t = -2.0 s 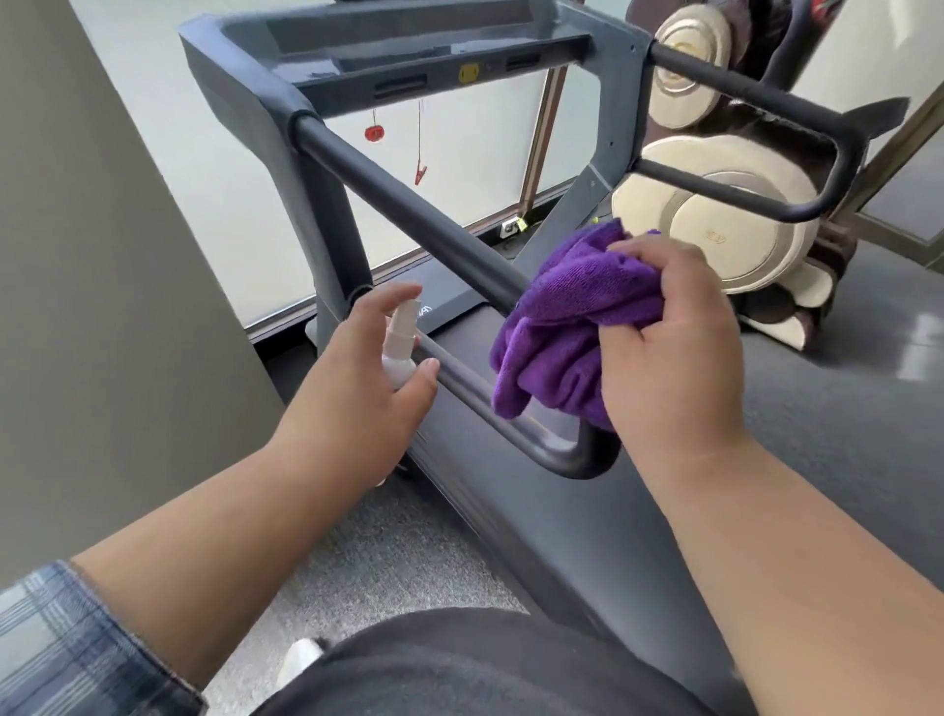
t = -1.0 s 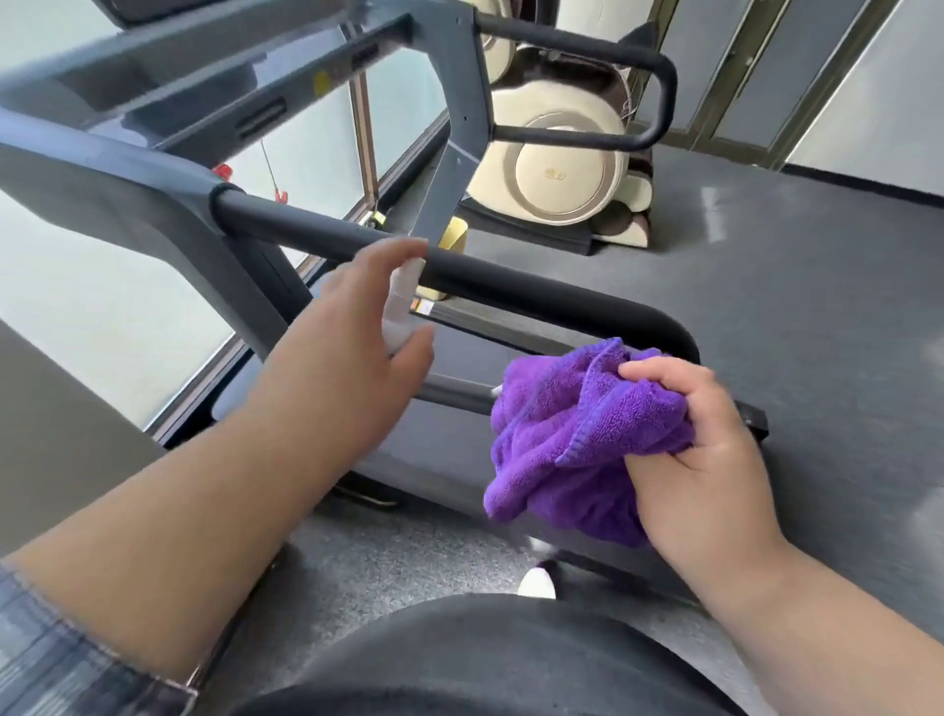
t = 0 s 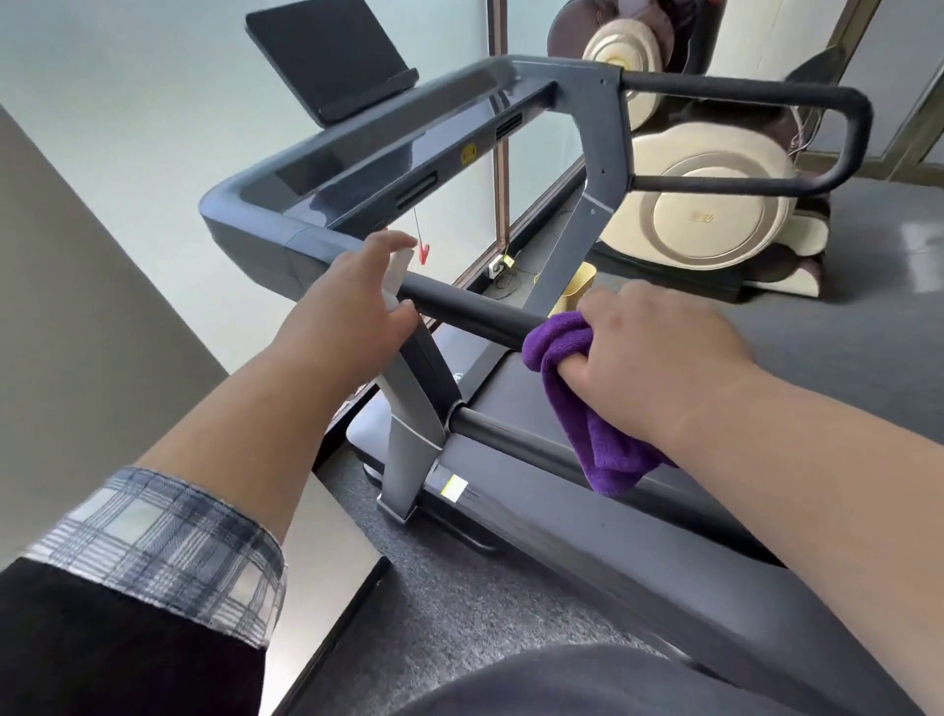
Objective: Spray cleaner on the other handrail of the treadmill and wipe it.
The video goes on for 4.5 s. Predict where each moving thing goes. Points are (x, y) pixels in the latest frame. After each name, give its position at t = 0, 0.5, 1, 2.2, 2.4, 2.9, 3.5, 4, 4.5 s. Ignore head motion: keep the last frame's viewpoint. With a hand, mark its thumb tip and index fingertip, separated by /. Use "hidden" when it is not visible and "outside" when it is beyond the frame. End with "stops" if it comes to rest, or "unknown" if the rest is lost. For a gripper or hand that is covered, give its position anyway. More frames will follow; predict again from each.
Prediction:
small white spray bottle: (392, 288) (407, 281) (493, 304) (545, 411) (542, 455) (696, 539) (764, 607) (649, 547) (471, 452)
purple cloth: (590, 406) (564, 394) (593, 407) (774, 460) (802, 390) (733, 431) (679, 437) (606, 407) (479, 359)
left hand: (403, 296)/(412, 238) (404, 305)/(416, 258) (482, 319)/(509, 258) (554, 424)/(566, 351) (564, 461)/(570, 383) (717, 524)/(696, 431) (775, 574)/(745, 488) (663, 519)/(625, 447) (492, 434)/(456, 367)
right hand: (567, 338)/(593, 329) (545, 336)/(573, 328) (591, 389)/(604, 329) (786, 431)/(763, 356) (842, 340)/(810, 268) (771, 383)/(720, 356) (667, 439)/(671, 358) (578, 369)/(599, 353) (446, 326)/(460, 303)

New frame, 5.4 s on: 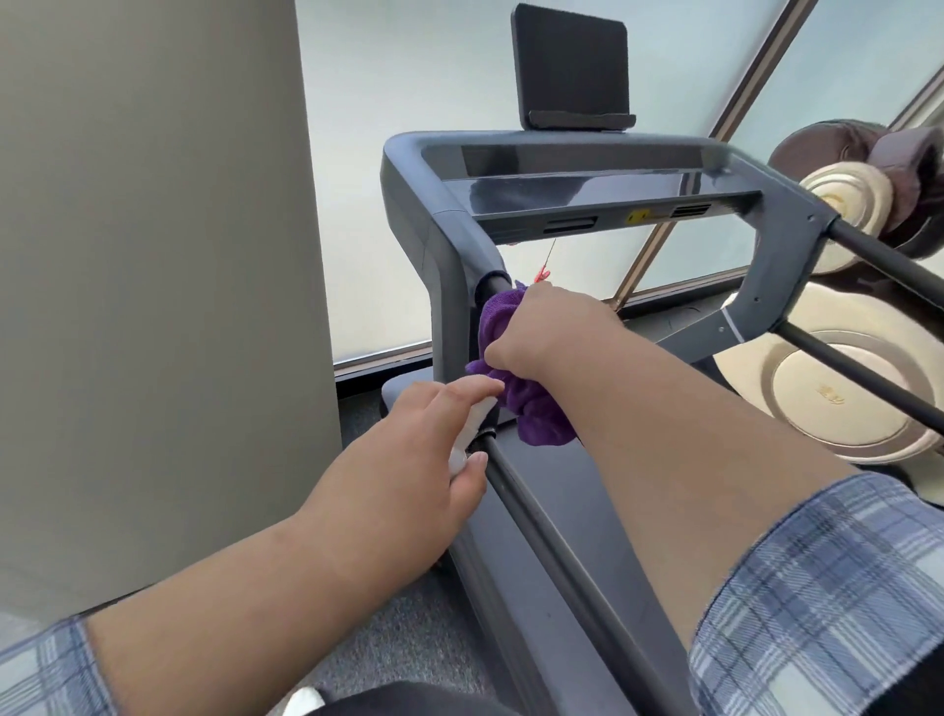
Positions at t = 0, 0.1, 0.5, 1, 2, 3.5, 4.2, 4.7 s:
small white spray bottle: (460, 455) (483, 490) outside outside (603, 678) (503, 565) outside outside
purple cloth: (516, 381) (535, 407) (664, 578) outside (602, 528) (554, 407) outside (787, 709)
left hand: (488, 452)/(501, 375) (509, 484)/(526, 404) (690, 700)/(726, 615) outside (642, 664)/(657, 581) (542, 564)/(558, 485) outside outside
right hand: (495, 345)/(534, 313) (515, 372)/(550, 338) (632, 535)/(665, 494) outside/(811, 672) (616, 484)/(635, 450) (533, 375)/(550, 391) (771, 676)/(752, 680) (715, 631)/(735, 626)

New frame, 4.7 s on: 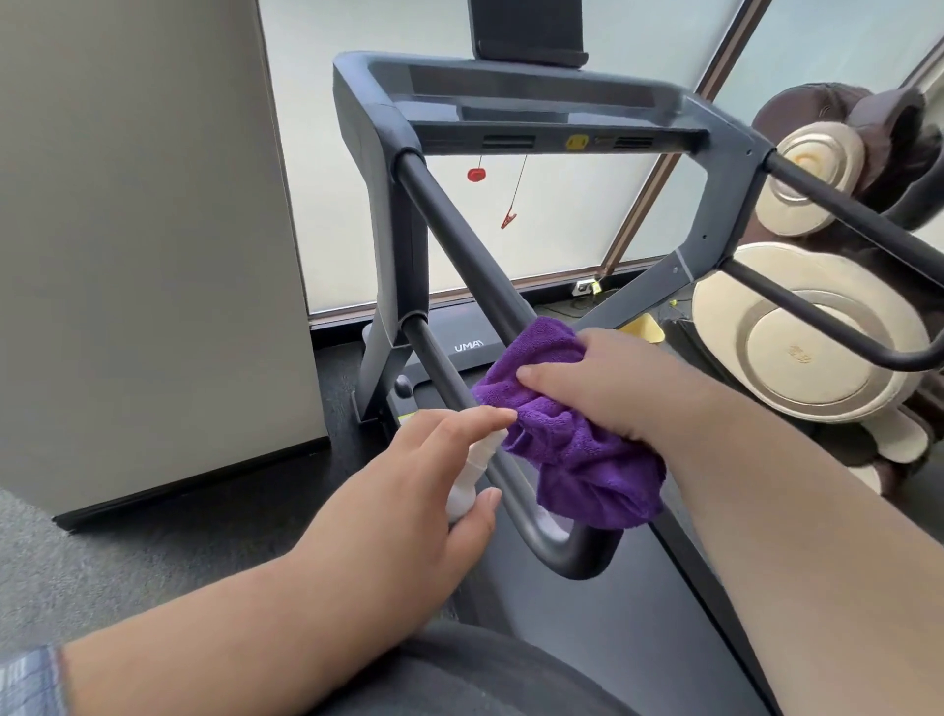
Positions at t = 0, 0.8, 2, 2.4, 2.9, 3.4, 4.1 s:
small white spray bottle: (462, 497) (353, 255) (410, 293) (477, 431) (434, 482) (380, 391) (424, 339)
purple cloth: (568, 428) (412, 229) (459, 258) (548, 429) (579, 511) (489, 447) (410, 481)
left hand: (504, 501)/(522, 417) (384, 267)/(390, 195) (448, 307)/(460, 230) (519, 436)/(541, 366) (473, 482)/(482, 414) (409, 403)/(429, 344) (415, 346)/(442, 328)
right hand: (514, 365)/(544, 381) (420, 200)/(439, 197) (470, 271)/(491, 253) (534, 405)/(566, 374) (562, 508)/(618, 439) (476, 463)/(539, 411) (406, 510)/(447, 444)

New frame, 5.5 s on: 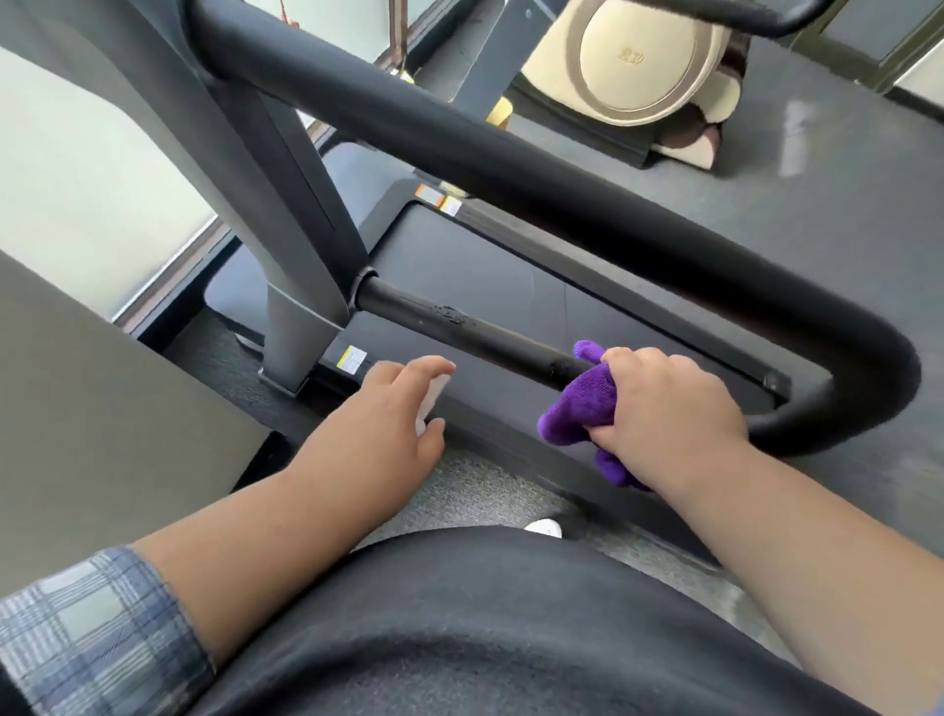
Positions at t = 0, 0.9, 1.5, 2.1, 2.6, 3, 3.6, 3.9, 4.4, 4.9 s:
small white spray bottle: (425, 413) (344, 435) (417, 397) (345, 404) (387, 466) (595, 552) (626, 576) (535, 497) (360, 392) (399, 405)
purple cloth: (587, 409) (356, 337) (516, 393) (412, 346) (417, 350) (617, 432) (628, 427) (567, 413) (395, 335) (454, 371)
left hand: (441, 419)/(446, 359) (366, 430)/(354, 372) (434, 402)/(434, 341) (365, 406)/(357, 347) (410, 464)/(399, 399) (614, 551)/(614, 485) (642, 574)/(639, 507) (555, 496)/(546, 430) (379, 396)/(372, 330) (420, 404)/(418, 339)
right hand: (590, 425)/(611, 379) (335, 326)/(378, 269) (530, 386)/(543, 353) (421, 334)/(430, 304) (426, 341)/(432, 298) (638, 426)/(643, 384) (670, 450)/(652, 402) (597, 411)/(599, 363) (415, 313)/(416, 289) (469, 347)/(476, 318)

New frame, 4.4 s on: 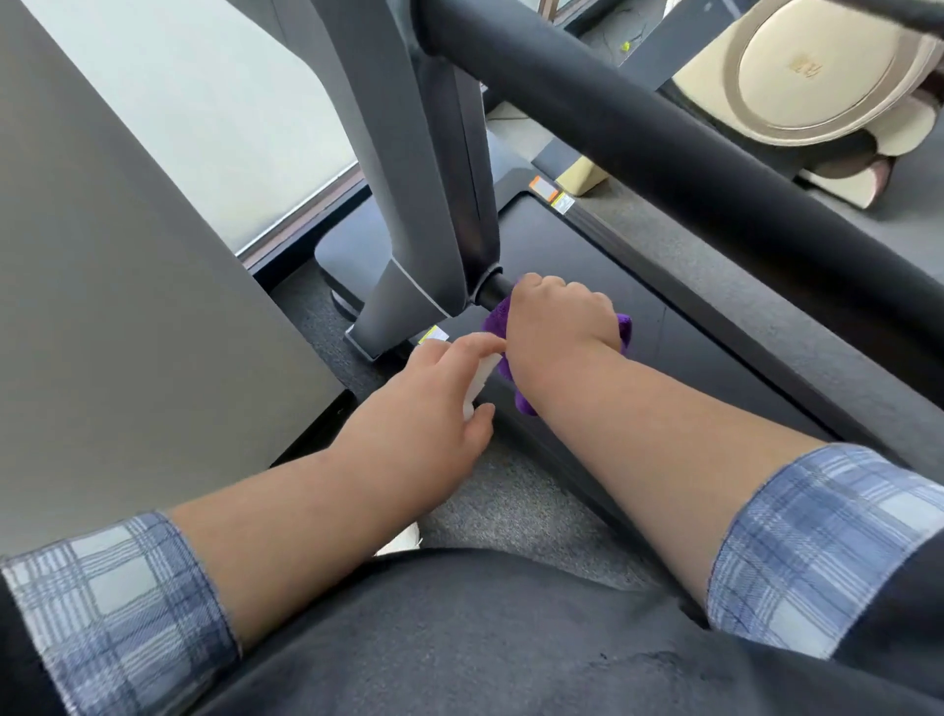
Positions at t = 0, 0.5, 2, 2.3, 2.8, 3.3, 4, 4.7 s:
small white spray bottle: (474, 396) (513, 420) (464, 397) (554, 439) (747, 604) outside outside outside
purple cloth: (506, 337) (562, 389) (489, 314) (610, 401) (818, 498) outside outside outside
left hand: (491, 404)/(500, 335) (534, 424)/(548, 355) (484, 405)/(501, 337) (575, 452)/(604, 381) (773, 608)/(822, 532) outside/(878, 658) unknown
right hand: (532, 319)/(538, 294) (584, 369)/(598, 339) (523, 323)/(528, 289) (637, 413)/(652, 361) (855, 565)/(815, 490) outside outside outside

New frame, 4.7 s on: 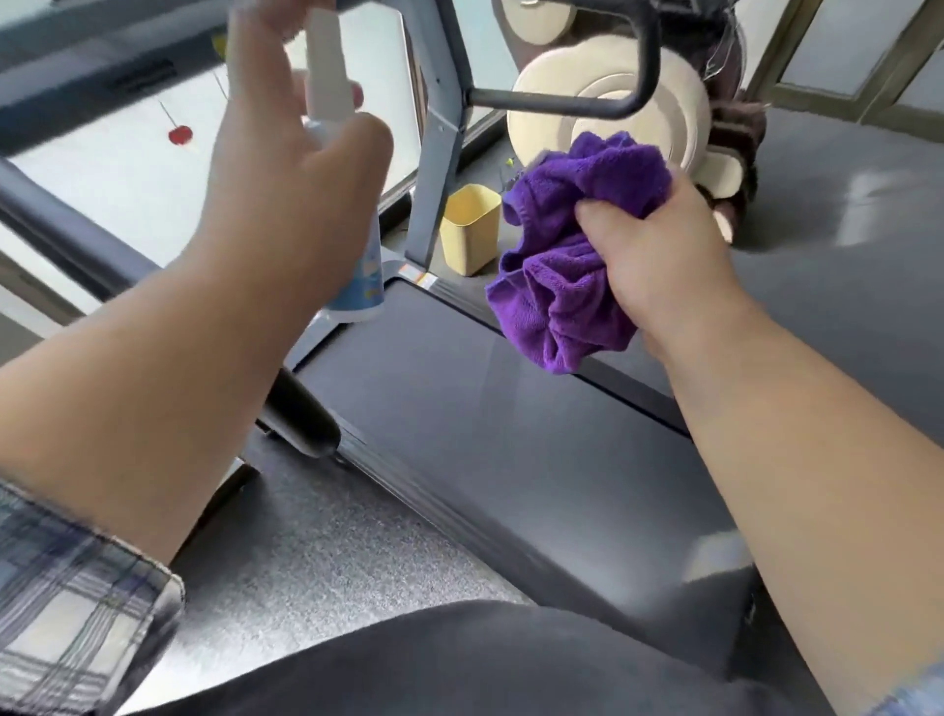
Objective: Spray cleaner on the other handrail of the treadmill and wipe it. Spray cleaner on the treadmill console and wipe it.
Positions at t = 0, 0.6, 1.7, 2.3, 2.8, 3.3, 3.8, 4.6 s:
small white spray bottle: (336, 185) (360, 135) outside outside outside outside outside outside
purple cloth: (568, 251) (497, 183) outside outside outside outside (148, 10) outside
left hand: (350, 136)/(330, 3) (375, 123)/(365, 20) outside outside outside outside outside (1, 26)/outside
right hand: (582, 199)/(592, 185) (494, 144)/(504, 136) outside outside outside outside (169, 17)/(134, 25) outside

